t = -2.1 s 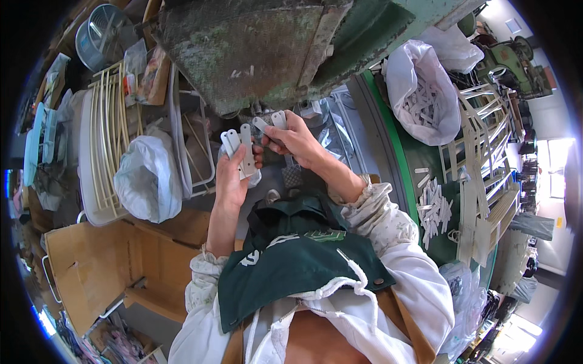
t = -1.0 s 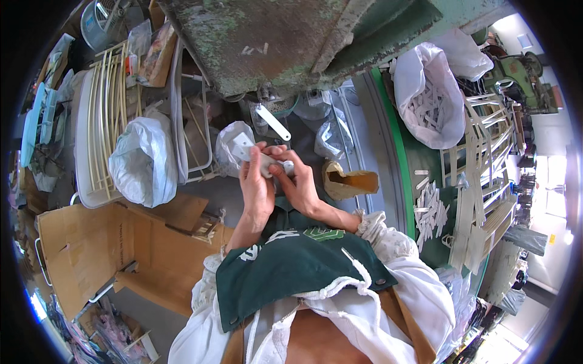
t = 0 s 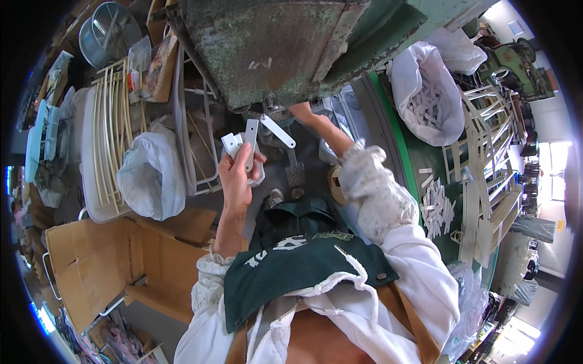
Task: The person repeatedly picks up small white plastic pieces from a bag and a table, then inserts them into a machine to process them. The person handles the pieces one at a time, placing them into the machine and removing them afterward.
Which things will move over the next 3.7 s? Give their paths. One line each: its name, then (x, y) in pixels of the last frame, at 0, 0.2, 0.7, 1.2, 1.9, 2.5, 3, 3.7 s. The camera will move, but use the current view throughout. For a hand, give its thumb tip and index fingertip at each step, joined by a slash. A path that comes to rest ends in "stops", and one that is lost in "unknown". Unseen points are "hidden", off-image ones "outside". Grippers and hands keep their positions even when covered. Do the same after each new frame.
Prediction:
flat white strip: (278, 131) (278, 131) (270, 135) (270, 136) (293, 124) hidden hidden hidden
white channel bracket: (250, 143) (237, 142) (250, 131) (250, 133) (260, 128) hidden hidden hidden
flat white strip: hidden hidden (289, 125) (292, 129) (314, 124) (271, 126) (272, 130) (272, 130)
white channel bracket: (233, 146) (219, 149) (232, 130) (227, 139) (221, 145) (234, 149) (228, 152) (243, 141)
left hand: (243, 146)/(251, 147) (233, 146)/(236, 152) (249, 130)/(250, 135) (245, 138)/(248, 142) (233, 146)/(239, 150) (230, 144)/(243, 151) (229, 148)/(237, 147) (242, 143)/(244, 144)
right hand: (279, 103)/(279, 94) (262, 120)/(262, 111) (270, 137)/(278, 139) (273, 141)/(276, 145) (301, 124)/(300, 129) (276, 128)/(271, 122) (286, 115)/(288, 115) (282, 107)/(280, 100)

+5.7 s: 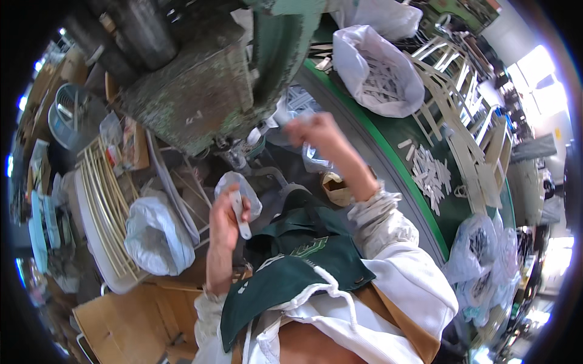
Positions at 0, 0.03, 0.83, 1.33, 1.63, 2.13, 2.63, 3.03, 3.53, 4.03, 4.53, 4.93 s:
flat white strip: (286, 118) (315, 105) hidden hidden hidden hidden hidden hidden hidden hidden hidden hidden
white channel bracket: (276, 116) (288, 94) hidden hidden hidden hidden hidden hidden hidden hidden hidden hidden
flat white strip: hidden hidden (249, 162) (249, 162) (249, 162) (254, 163) (255, 162) (254, 161) (360, 93) hidden hidden hidden
white channel bracket: (240, 215) (242, 221) (235, 212) (233, 188) (234, 173) (228, 170) (236, 165) (232, 167) (344, 80) hidden hidden hidden
left hand: (234, 190)/(241, 184) (240, 201)/(247, 193) (231, 203)/(238, 191) (231, 187)/(239, 177) (233, 174)/(239, 165) (229, 170)/(239, 167) (234, 168)/(243, 176) (231, 167)/(240, 177) (215, 197)/(235, 193) (275, 186)/(286, 188) (305, 178)/(312, 183) (314, 176)/(321, 181)
right hand: (292, 126)/(292, 132) (314, 109)/(312, 115) (250, 139)/(246, 135) (252, 135)/(247, 130) (261, 130)/(257, 127) (242, 147)/(242, 145) (256, 165)/(263, 175) (255, 164)/(262, 173) (351, 98)/(343, 106) (419, 165)/(436, 163) (431, 181)/(441, 174) (441, 175)/(445, 173)

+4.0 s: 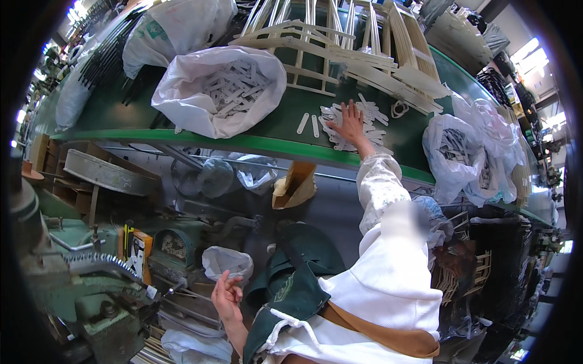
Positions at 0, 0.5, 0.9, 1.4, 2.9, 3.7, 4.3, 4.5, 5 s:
bunch of flat white strips: (363, 107) (362, 111) (361, 104) (298, 112) (190, 272) hidden hidden hidden hidden
white woven sack: (196, 349) (196, 349) (196, 349) (196, 349) (196, 349) (186, 340) (199, 342) (201, 339) (195, 346)
left hand: (217, 281)/(227, 273) (229, 258)/(240, 252) (233, 251)/(244, 245) (256, 224)/(264, 218) (177, 292)/(189, 290) (208, 356)/(207, 356) (199, 331)/(196, 335) (203, 326)/(202, 328) (200, 338)/(196, 339)
right hand: (330, 121)/(345, 104) (356, 121)/(360, 105) (359, 108)/(363, 103) (289, 108)/(290, 109) (183, 260)/(192, 265) (205, 223)/(199, 220) (193, 233)/(187, 231) (194, 230)/(189, 228) (208, 227)/(205, 224)

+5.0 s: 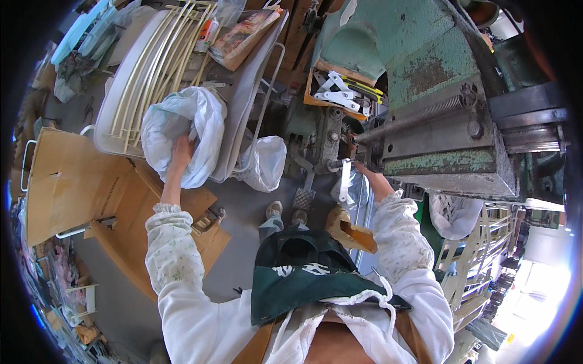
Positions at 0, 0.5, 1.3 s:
bunch of white channel brackets: hidden (163, 138) (316, 221)
left hand: (193, 140)/(189, 134) (164, 124)/(167, 129) (326, 219)/(332, 218)
right hand: (358, 178)/(360, 174) (354, 162)/(358, 162) (345, 162)/(341, 154)

